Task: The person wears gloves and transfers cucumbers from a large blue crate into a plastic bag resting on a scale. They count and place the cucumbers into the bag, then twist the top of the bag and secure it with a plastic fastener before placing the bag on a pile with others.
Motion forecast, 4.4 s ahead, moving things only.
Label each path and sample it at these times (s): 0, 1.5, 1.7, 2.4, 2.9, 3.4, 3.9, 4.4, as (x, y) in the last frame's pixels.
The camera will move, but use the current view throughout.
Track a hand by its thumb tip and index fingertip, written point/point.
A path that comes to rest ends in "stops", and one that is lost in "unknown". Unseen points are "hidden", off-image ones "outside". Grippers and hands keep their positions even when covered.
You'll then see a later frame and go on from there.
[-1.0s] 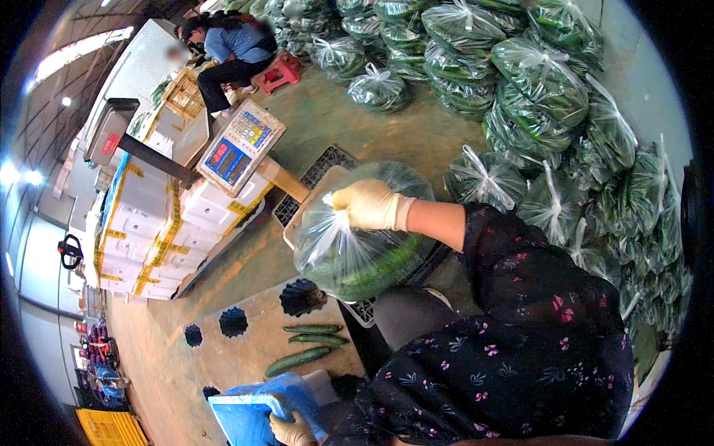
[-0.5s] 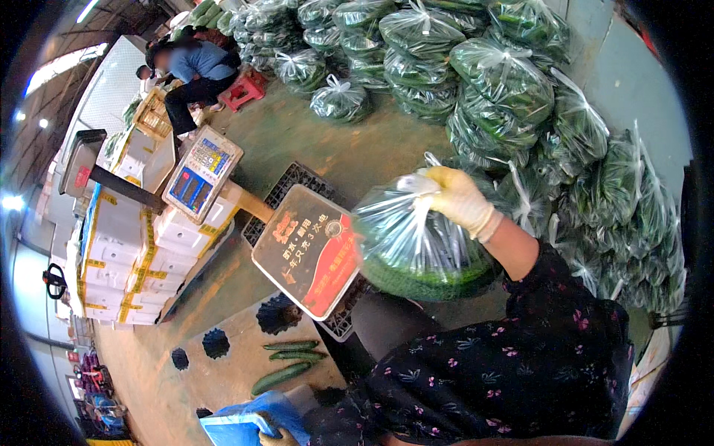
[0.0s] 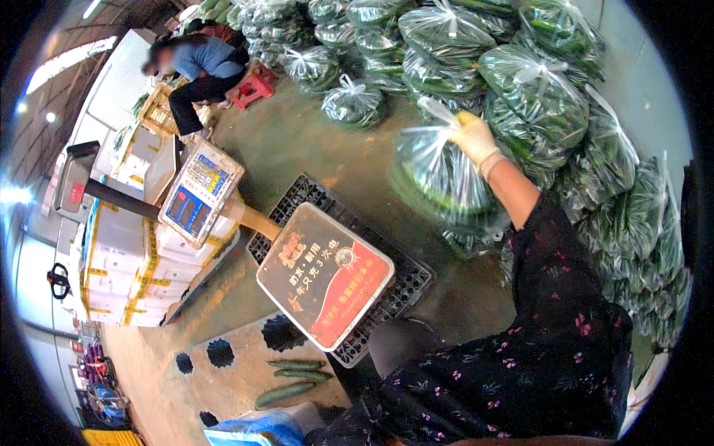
clear plastic bag of cucumbers: (448, 176) (470, 211) (469, 210) (464, 202) (460, 206) (459, 206) (465, 210) (465, 210)
blue-lined crate of cucumbers: hidden (288, 419) (291, 420) (284, 422) (272, 429) (270, 443) outside outside
right hand: (442, 132)/(451, 128) (495, 229)/(479, 241) (488, 221)/(474, 231) (438, 229)/(439, 229) (449, 212)/(448, 185) (456, 214)/(454, 187) (457, 300)/(456, 278) (439, 331)/(437, 312)

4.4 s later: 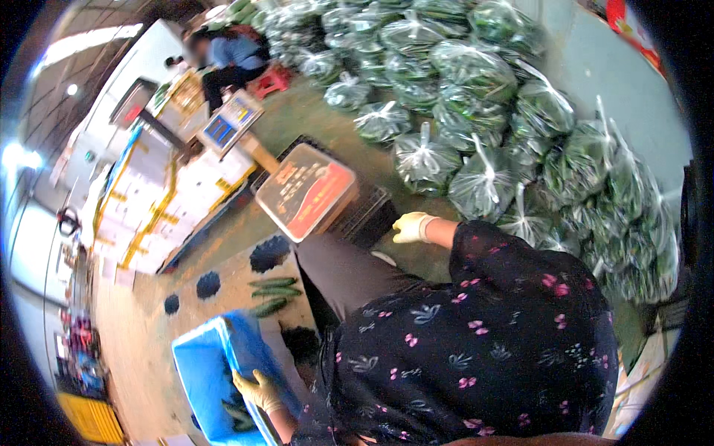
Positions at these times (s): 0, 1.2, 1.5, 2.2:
blue-lined crate of cucumbers: (236, 381) (229, 393) (232, 389) (221, 390)
left hand: (256, 373)/(233, 371) (269, 435)/outside (271, 440)/outside outside
right hand: (395, 240)/(396, 230) (232, 321)/(215, 315) (227, 316)/(221, 299) (202, 326)/(194, 304)

